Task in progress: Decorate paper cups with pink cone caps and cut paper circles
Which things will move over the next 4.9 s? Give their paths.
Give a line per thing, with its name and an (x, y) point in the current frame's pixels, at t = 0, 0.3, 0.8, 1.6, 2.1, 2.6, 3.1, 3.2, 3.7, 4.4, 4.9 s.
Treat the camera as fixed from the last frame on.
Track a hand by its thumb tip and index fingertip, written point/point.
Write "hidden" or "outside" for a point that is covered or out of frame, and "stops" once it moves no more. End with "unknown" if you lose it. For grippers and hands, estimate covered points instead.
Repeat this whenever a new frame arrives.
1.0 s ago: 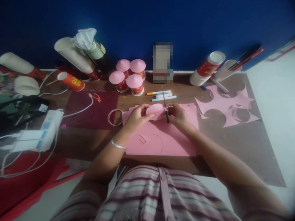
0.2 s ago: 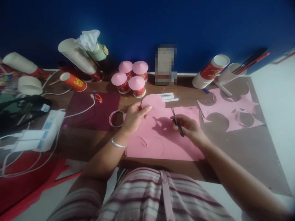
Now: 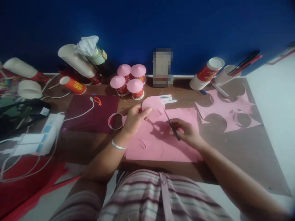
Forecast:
pink paper circle: (153, 107) (159, 105) (164, 87) (160, 80) (156, 73) (151, 105) (155, 110) stops
black-handled scissors: (171, 125) (187, 103) (192, 105) (190, 108) (190, 108) (172, 128) (169, 128) stops
left hand: (152, 109)/(150, 111) (158, 106)/(158, 105) (159, 89)/(161, 93) (152, 78)/(157, 81) (158, 76)/(156, 79) (149, 105)/(149, 107) (153, 110)/(153, 110) stops
right hand: (168, 131)/(168, 123) (183, 112)/(183, 105) (187, 110)/(188, 106) (187, 111)/(186, 105) (187, 112)/(186, 105) (169, 133)/(165, 125) stops

